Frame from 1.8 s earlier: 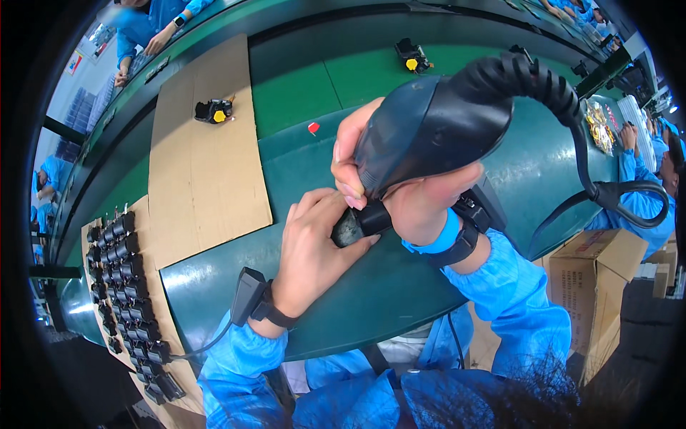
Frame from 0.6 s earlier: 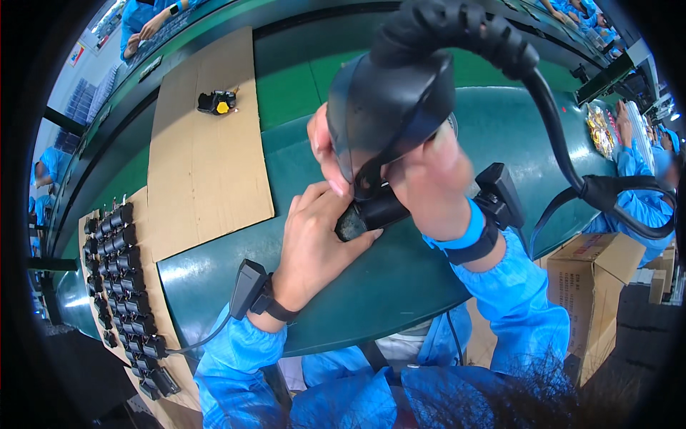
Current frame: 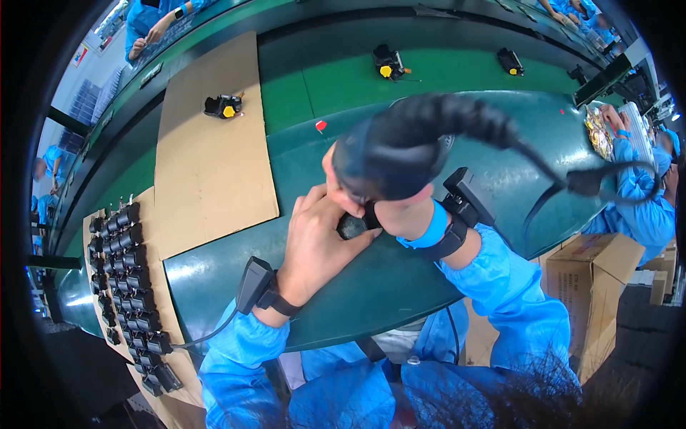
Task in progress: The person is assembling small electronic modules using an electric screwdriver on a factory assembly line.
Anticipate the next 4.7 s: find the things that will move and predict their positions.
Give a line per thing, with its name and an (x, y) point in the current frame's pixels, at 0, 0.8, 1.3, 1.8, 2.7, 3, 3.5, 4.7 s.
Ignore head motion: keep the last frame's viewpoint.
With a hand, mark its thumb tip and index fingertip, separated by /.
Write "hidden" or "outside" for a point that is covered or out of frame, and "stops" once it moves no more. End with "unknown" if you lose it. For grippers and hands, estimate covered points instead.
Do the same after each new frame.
black electric screwdriver: (388, 159) (534, 138) (534, 136) (515, 143) (535, 139) (547, 140) (558, 139) (565, 143)
black module with yellow gear: (358, 222) (244, 198) (99, 177) (105, 307) stops
black module with yellow gear: (223, 106) (223, 106) (223, 106) (223, 106) (223, 106) (227, 119) (390, 206) (217, 112)
left hand: (368, 234)/(358, 207) (251, 225)/(235, 187) (116, 188)/(89, 169) (104, 303)/(99, 316) (204, 120)/(215, 81) (218, 138)/(234, 103) (387, 229)/(388, 168) (226, 119)/(211, 90)
right hand: (417, 191)/(332, 186) (590, 147)/(526, 115) (562, 128)/(525, 119) (540, 113)/(525, 116) (586, 146)/(521, 119) (594, 153)/(531, 126) (603, 151)/(539, 125) (609, 157)/(557, 127)

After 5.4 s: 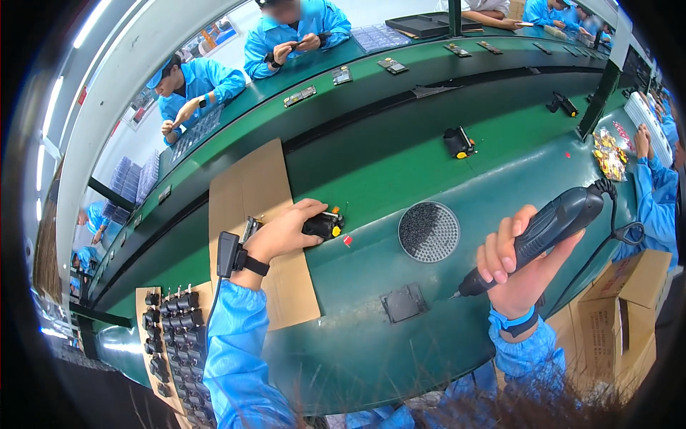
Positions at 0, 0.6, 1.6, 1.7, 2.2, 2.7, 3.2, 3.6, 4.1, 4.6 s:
black electric screwdriver: (536, 237) (541, 242) (490, 195) (487, 192) (481, 193) (479, 263) (459, 271) (445, 276) (450, 258) (494, 202)
black module with yellow gear and ribbon: (323, 224) (405, 301) (397, 302) stops
left hand: (319, 241)/(325, 209) (405, 322)/(394, 290) (399, 329)/(395, 293) stops
right hand: (584, 228)/(521, 231) (592, 231)/(528, 234) (538, 209)/(463, 194) (536, 204)/(463, 191) (522, 200)/(454, 194) (552, 272)/(448, 258) (522, 290)/(422, 274) (487, 308)/(407, 281) (508, 283)/(415, 266) (540, 214)/(471, 194)

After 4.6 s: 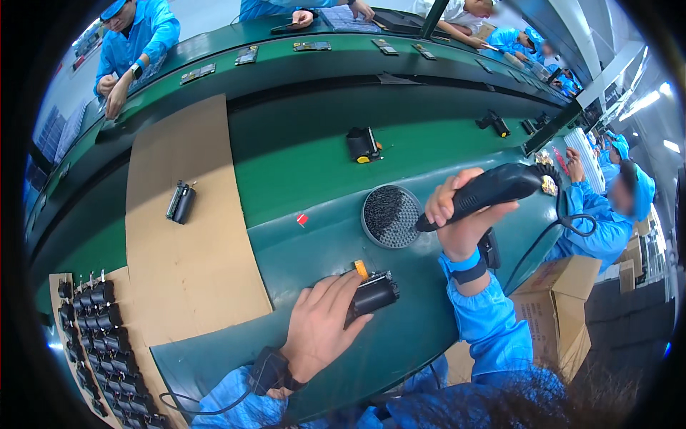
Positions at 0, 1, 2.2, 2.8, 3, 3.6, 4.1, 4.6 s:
black electric screwdriver: (482, 193) (495, 229) (433, 278) (522, 214) (493, 223) (468, 282) (475, 286) (486, 295)
black module with yellow gear and ribbon: (371, 295) (371, 295) (365, 302) (378, 299) (368, 300) (383, 322) (386, 330) (396, 338)
left hand: (366, 319)/(360, 278) (365, 317)/(355, 278) (367, 319)/(356, 285) (371, 320)/(366, 283) (363, 333)/(343, 283) (380, 368)/(359, 303) (385, 383)/(361, 308) (391, 395)/(370, 315)
right hand: (525, 209)/(458, 183) (549, 247)/(472, 218) (473, 312)/(373, 286) (563, 228)/(510, 203) (526, 229)/(467, 214) (405, 342)/(393, 277) (414, 351)/(402, 282) (424, 358)/(413, 289)

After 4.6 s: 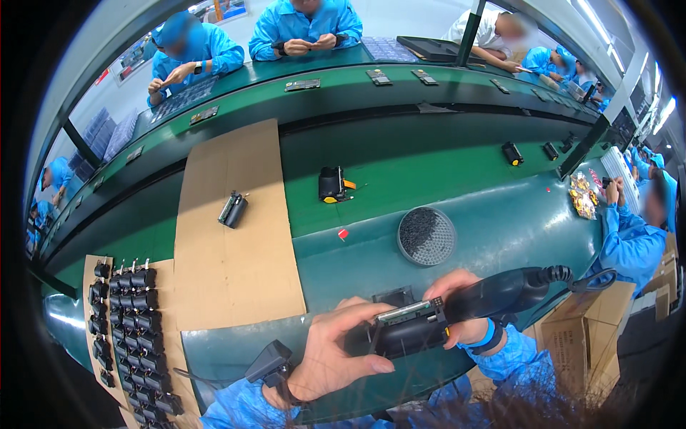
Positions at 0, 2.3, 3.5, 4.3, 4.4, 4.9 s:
black electric screwdriver: (493, 295) (494, 274) (488, 270) (488, 266) (488, 267) (487, 272)
black module with yellow gear and ribbon: (409, 330) (171, 410) outside outside outside (257, 389)
left hand: (399, 378)/(389, 311) (184, 411)/(155, 399) outside outside/(173, 428) outside/(174, 426) (277, 410)/(229, 367)
right hand: (435, 352)/(428, 288) (480, 275)/(464, 263) (470, 269)/(459, 261) (472, 266)/(459, 260) (471, 266)/(458, 260) (467, 282)/(458, 266)

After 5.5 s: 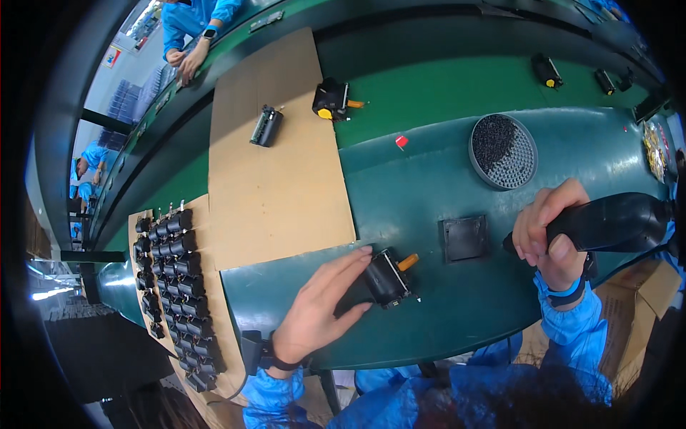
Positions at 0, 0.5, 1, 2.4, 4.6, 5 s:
black electric screwdriver: (595, 225) (593, 220) (582, 219) (579, 210) (600, 271) (598, 263)
black module with yellow gear and ribbon: (386, 278) (387, 283) (390, 279) (398, 289) (389, 287) (393, 308)
left hand: (364, 306)/(365, 258) (375, 309)/(384, 265) (390, 308)/(380, 261) (405, 327)/(389, 261) (401, 308)/(399, 264) (408, 325)/(403, 277)
right hand: (560, 244)/(546, 210) (563, 240)/(550, 205) (563, 238)/(548, 205) (545, 232)/(533, 186) (549, 301)/(539, 235) (545, 290)/(534, 229)

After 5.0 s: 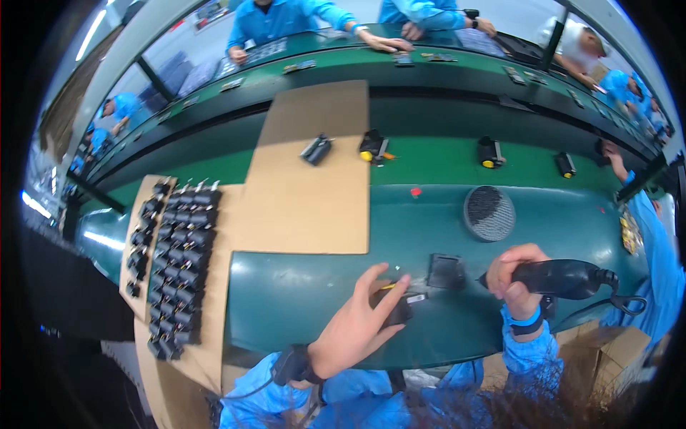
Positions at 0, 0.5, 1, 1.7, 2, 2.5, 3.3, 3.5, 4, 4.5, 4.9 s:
black electric screwdriver: (549, 279) (558, 270) (559, 267) (558, 265) (558, 263) (561, 267) (575, 250) (574, 252) (576, 253) stops
black module with yellow gear and ribbon: (392, 305) (183, 394) (188, 350) (190, 351) (190, 351) (190, 351) (190, 351) (190, 351) (190, 351) hidden hidden
black module with yellow gear and ribbon: (373, 146) (373, 146) (373, 146) (373, 146) (373, 146) (373, 146) (373, 146) (373, 146) (373, 138) (336, 137) (336, 137)
black module with yellow gear and ribbon: (490, 152) (490, 152) (490, 152) (490, 152) (490, 152) (490, 152) (490, 152) (490, 152) (490, 152) (462, 138) (399, 164)
left hand: (397, 328)/(405, 283) (202, 390)/(172, 373) (201, 348)/(176, 340) (183, 352)/(166, 339) (183, 342)/(167, 335) (176, 333)/(161, 323) (329, 164)/(312, 141) (318, 160)/(299, 140) (371, 151)/(361, 123) (435, 168)/(441, 128) (374, 190)/(358, 154)
right hand: (509, 293)/(504, 255) (540, 271)/(529, 248) (544, 262)/(533, 246) (543, 261)/(533, 248) (542, 258)/(533, 246) (548, 264)/(539, 252) (594, 268)/(556, 238) (591, 268)/(552, 242) (591, 273)/(550, 243) (593, 273)/(552, 244) (591, 278)/(549, 242)

